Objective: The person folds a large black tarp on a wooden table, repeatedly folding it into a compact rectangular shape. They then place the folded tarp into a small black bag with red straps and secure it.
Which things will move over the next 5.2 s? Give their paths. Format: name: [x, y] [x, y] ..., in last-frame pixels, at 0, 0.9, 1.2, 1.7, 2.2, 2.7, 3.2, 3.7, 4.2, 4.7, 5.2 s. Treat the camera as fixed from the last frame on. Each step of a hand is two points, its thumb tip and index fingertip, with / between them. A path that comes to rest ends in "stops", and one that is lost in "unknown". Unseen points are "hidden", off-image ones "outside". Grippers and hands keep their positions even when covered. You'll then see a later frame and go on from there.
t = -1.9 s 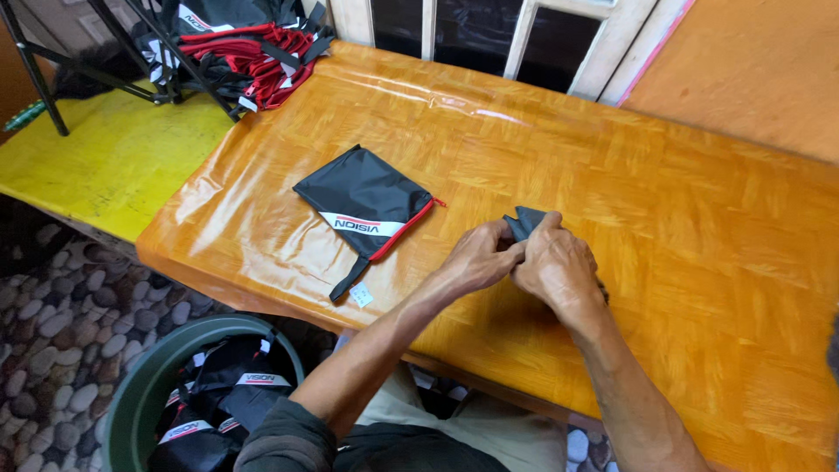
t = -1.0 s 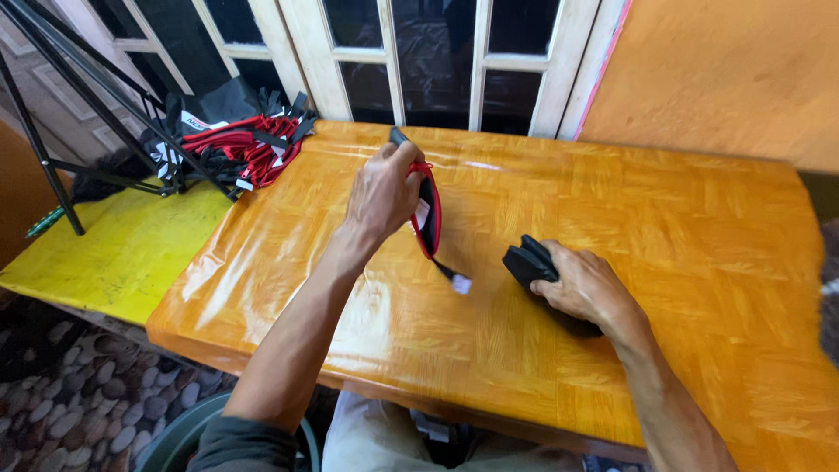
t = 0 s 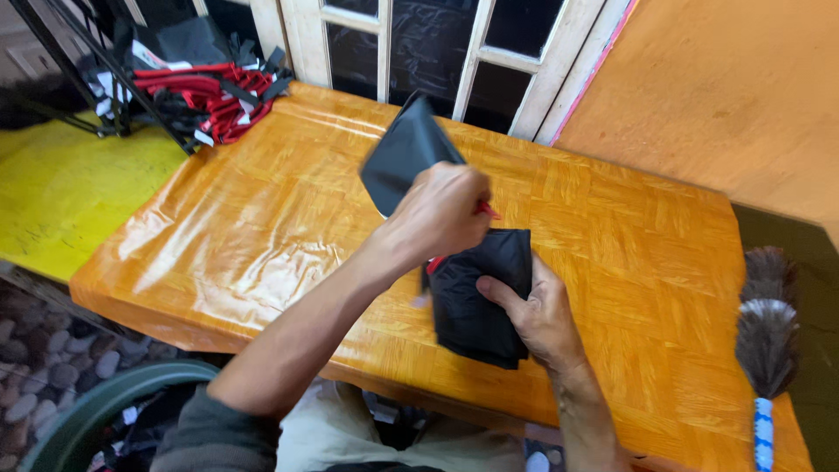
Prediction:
folded black tarp: [480, 299] [465, 307] [472, 308] [470, 313] [457, 322] [449, 329] [449, 325] [462, 315] [466, 317] [478, 332] [474, 337]
black pouch with red zipper: [413, 164] [475, 182] [498, 195] [524, 222] [534, 228] [518, 246] [499, 244] [514, 211] [496, 211] [504, 240] [495, 258]
left hand: [483, 222]/[480, 216] [501, 242]/[512, 246] [512, 247]/[518, 253] [518, 255]/[517, 258] [528, 283]/[535, 273] [498, 289]/[520, 279] [475, 272]/[478, 268] [461, 258]/[451, 226] [463, 292]/[454, 252] [465, 324]/[453, 277] [453, 331]/[443, 291]
right hand: [475, 285]/[488, 252] [468, 293]/[490, 255] [474, 294]/[504, 245] [473, 297]/[504, 261] [466, 299]/[499, 267] [459, 305]/[487, 272] [458, 294]/[485, 269] [479, 307]/[517, 265] [490, 310]/[519, 277] [502, 327]/[516, 297] [503, 335]/[513, 303]

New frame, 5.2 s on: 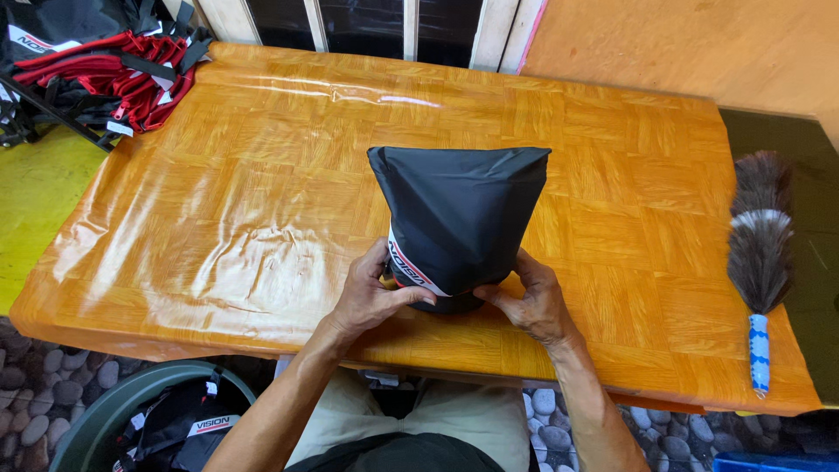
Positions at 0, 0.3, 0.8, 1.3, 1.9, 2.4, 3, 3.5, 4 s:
black pouch with red zipper: [455, 220] [451, 228] [451, 248] [458, 254] [453, 272] [452, 253] [439, 209] stops
left hand: [425, 303]/[409, 262] [436, 315]/[418, 248] [432, 315]/[417, 269] [434, 310]/[424, 264] [431, 329]/[424, 266] [448, 281]/[425, 223] [408, 260]/[418, 232] stops
right hand: [479, 298]/[485, 263] [498, 296]/[509, 249] [476, 306]/[489, 286] [477, 306]/[488, 274] [467, 329]/[483, 300] [466, 277]/[489, 246] [454, 262]/[452, 234] [438, 264]/[459, 236] [441, 266]/[448, 234]

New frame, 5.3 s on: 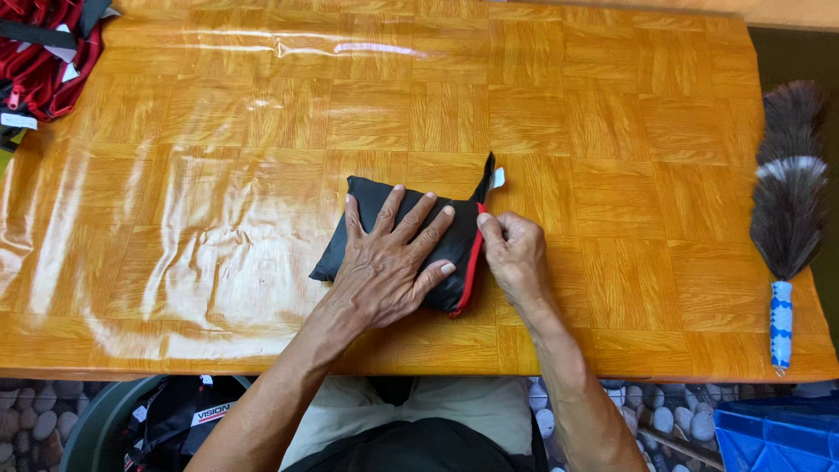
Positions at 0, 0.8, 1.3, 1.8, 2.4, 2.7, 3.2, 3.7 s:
black pouch with red zipper: [404, 245] [409, 246] [418, 247] [420, 248] [421, 250] [412, 250] [380, 239] [402, 226]
left hand: [451, 267]/[452, 217] [457, 282]/[462, 221] [446, 317]/[467, 308] [451, 322]/[462, 319] [442, 338]/[446, 343] [413, 353]/[407, 351] [398, 267]/[387, 207] [367, 241]/[365, 198]
right hand: [487, 219]/[488, 245] [508, 251]/[507, 229] [449, 321]/[468, 324] [465, 324]/[471, 336] [488, 282]/[490, 294] [510, 279]/[515, 281] [378, 238]/[374, 191] [461, 198]/[459, 140]

